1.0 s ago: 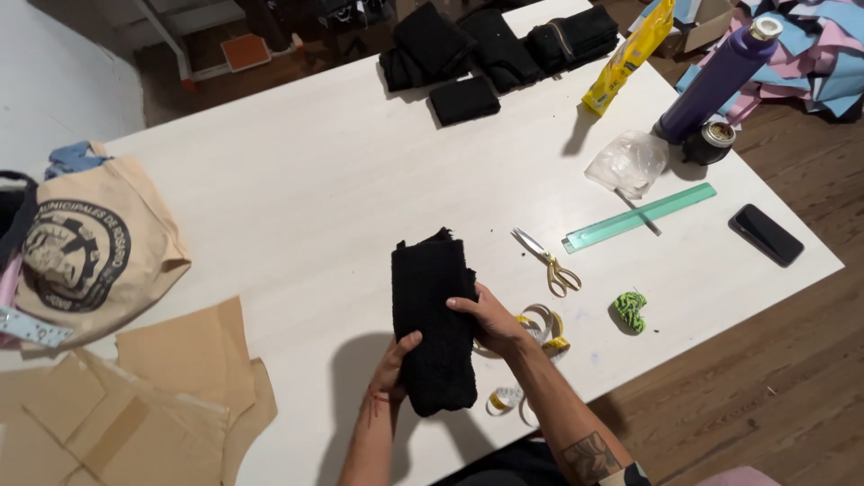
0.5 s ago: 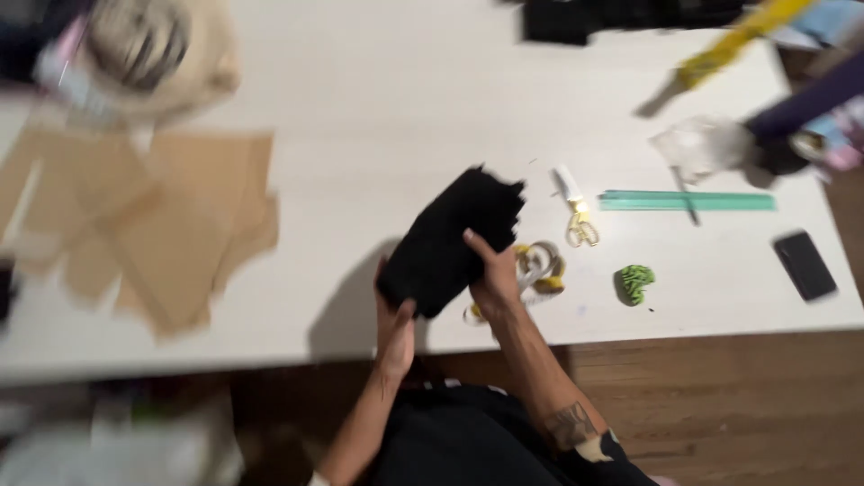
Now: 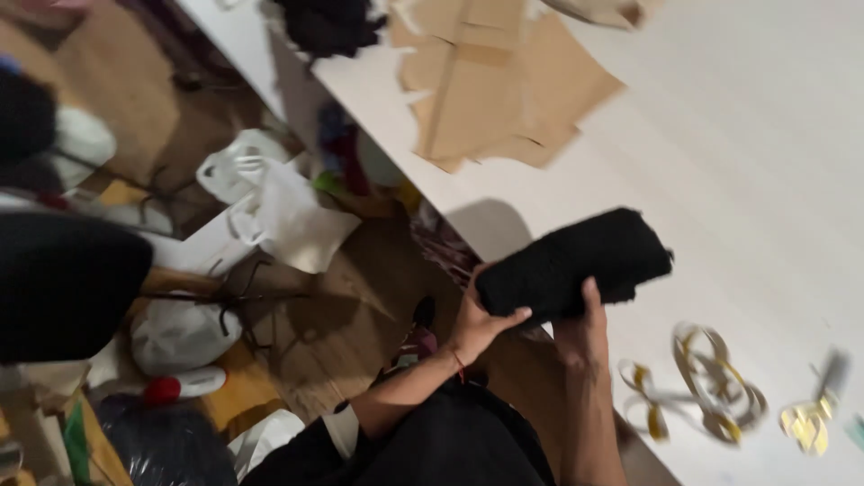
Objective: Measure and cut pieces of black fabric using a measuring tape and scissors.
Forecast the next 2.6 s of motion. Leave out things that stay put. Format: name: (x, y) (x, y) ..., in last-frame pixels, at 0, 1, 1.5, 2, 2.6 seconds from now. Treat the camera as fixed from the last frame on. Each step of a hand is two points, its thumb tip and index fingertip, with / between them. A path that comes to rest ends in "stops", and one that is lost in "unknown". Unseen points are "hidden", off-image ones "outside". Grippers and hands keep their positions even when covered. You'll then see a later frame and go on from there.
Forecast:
folded black fabric bundle: (574, 267) (348, 85) (342, 65) (350, 36) (365, 53)
stack of brown paper pattern pieces: (493, 74) (493, 74) (473, 103) (533, 165) (607, 166)
left hand: (527, 313)/(502, 268) (331, 123)/(322, 112) (320, 98)/(315, 87) (330, 65)/(316, 54) (324, 66)/(306, 61)
right hand: (592, 282)/(569, 267) (388, 93)/(414, 80) (417, 124)/(451, 109) (472, 152)/(510, 152) (553, 137)/(594, 141)

